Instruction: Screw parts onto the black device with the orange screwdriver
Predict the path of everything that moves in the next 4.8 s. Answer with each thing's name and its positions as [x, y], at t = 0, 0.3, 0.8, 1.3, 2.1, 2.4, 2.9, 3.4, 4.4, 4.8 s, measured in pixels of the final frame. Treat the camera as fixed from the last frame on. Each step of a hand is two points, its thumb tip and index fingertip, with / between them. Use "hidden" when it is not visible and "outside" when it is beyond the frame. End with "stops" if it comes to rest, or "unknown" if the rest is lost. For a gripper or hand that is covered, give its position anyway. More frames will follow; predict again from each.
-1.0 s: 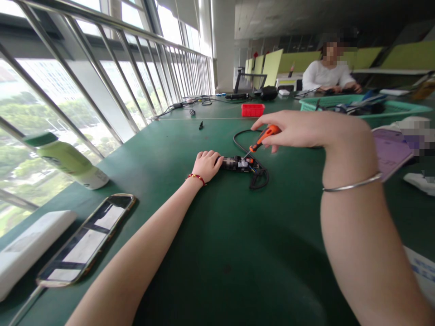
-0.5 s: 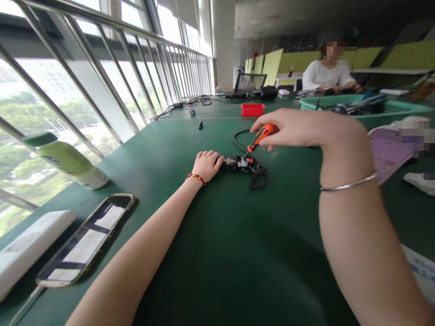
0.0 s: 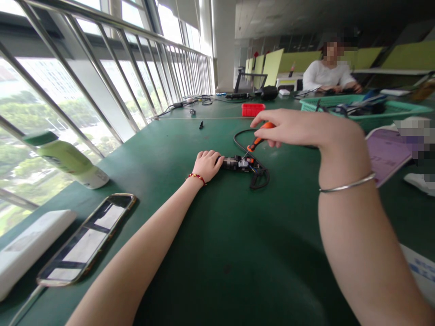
right hand: [255, 135]/[254, 133] [256, 136]/[260, 145] [250, 139]/[255, 142] [251, 137]/[260, 150] [255, 145]/[251, 145] [251, 145]/[252, 145] [246, 135]/[265, 153] [249, 145]/[253, 145] [242, 140]/[251, 148] [248, 143]/[256, 149]

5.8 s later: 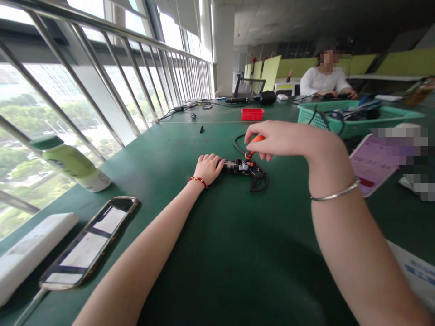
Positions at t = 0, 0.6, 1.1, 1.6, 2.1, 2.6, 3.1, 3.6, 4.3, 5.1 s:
orange screwdriver: [254, 147] [256, 148] [272, 179] [276, 181] [277, 177] [280, 178] [281, 180] [281, 185] [281, 182] [279, 187]
left hand: [224, 161]/[221, 164] [223, 161]/[221, 163] [229, 168]/[225, 163] [231, 170]/[227, 162] [233, 171]/[229, 164] [234, 172]/[231, 165] [234, 172]/[231, 164] [235, 175]/[231, 167] stops
right hand: [245, 152]/[247, 150] [249, 141]/[251, 152] [274, 184]/[270, 179] [278, 185]/[271, 181] [278, 185]/[277, 178] [283, 184]/[284, 171] [284, 184]/[281, 175] [280, 187]/[277, 180] [286, 188]/[282, 176] [282, 190]/[279, 180]

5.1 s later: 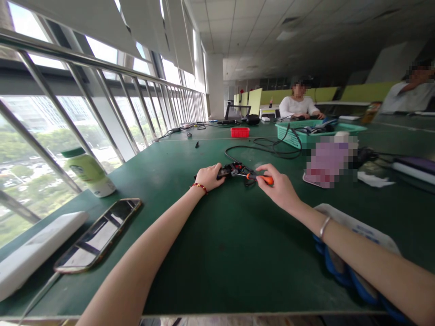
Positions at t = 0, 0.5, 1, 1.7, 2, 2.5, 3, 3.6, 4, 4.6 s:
orange screwdriver: [257, 177] [258, 175] [258, 173] [258, 180] [259, 180] [259, 181] [255, 184] [255, 184] [257, 188] [262, 183]
right hand: [259, 179]/[257, 173] [260, 178]/[259, 170] [260, 179]/[260, 168] [258, 182]/[257, 174] [258, 182]/[258, 172] [258, 182]/[258, 171] [256, 188]/[253, 176] [255, 188]/[253, 175] [256, 191]/[253, 190] [262, 182]/[261, 185]

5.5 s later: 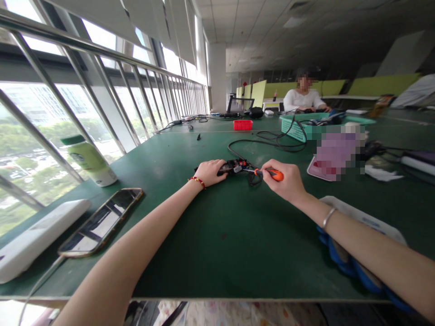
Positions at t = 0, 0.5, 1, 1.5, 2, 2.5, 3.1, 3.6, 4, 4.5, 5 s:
orange screwdriver: [265, 173] [264, 165] [264, 164] [265, 170] [264, 169] [262, 165] [263, 168] [262, 165] [263, 169] [261, 174] [245, 199]
right hand: [264, 173]/[263, 175] [265, 169]/[265, 160] [268, 167]/[268, 157] [264, 168]/[265, 162] [264, 169]/[265, 162] [265, 169]/[266, 157] [264, 169]/[265, 160] [264, 170]/[264, 159] [264, 170]/[263, 161] [258, 178]/[257, 176] [245, 210]/[243, 206]

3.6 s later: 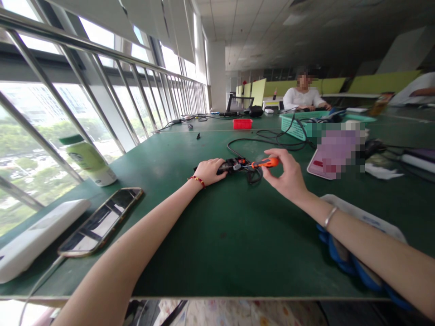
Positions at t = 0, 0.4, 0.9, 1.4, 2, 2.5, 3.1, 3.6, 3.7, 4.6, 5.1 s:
orange screwdriver: [262, 164] [262, 168] [260, 173] [245, 198] [241, 197] [241, 197] [242, 196] [242, 203] [242, 202] [240, 201] [246, 194]
black corded device: [224, 166] [224, 166] [224, 166] [225, 166] [157, 167] [138, 169] [139, 162] [223, 167] [231, 166] stops
left hand: [226, 173]/[224, 166] [226, 173]/[224, 166] [226, 173]/[224, 166] [226, 173]/[224, 165] [168, 168]/[160, 168] [142, 170]/[138, 164] [144, 164]/[141, 158] [224, 173]/[226, 164] [233, 173]/[234, 164] [166, 172]/[173, 172] [209, 183]/[211, 186]
right hand: [264, 169]/[263, 158] [264, 169]/[263, 160] [258, 176]/[256, 175] [245, 209]/[242, 205] [243, 209]/[238, 205] [242, 209]/[238, 204] [243, 210]/[238, 203] [241, 217]/[239, 211] [241, 216]/[239, 210] [242, 216]/[237, 209] [244, 204]/[242, 200]

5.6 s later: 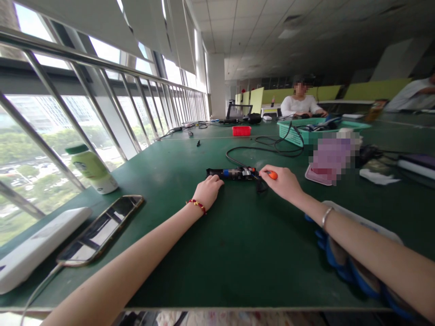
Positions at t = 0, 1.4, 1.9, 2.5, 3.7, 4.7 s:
orange screwdriver: [266, 173] [263, 180] [260, 182] [260, 183] [257, 185] [257, 186]
left hand: [217, 186]/[222, 186] [233, 174]/[235, 170] [232, 176]/[235, 173] [235, 177]/[236, 174] [238, 180]/[243, 179] [240, 181]/[243, 180]
right hand: [263, 173]/[260, 177] [257, 181]/[257, 187] [255, 184]/[254, 188] [254, 185]/[253, 189] [252, 189]/[251, 190] [251, 189]/[251, 190]

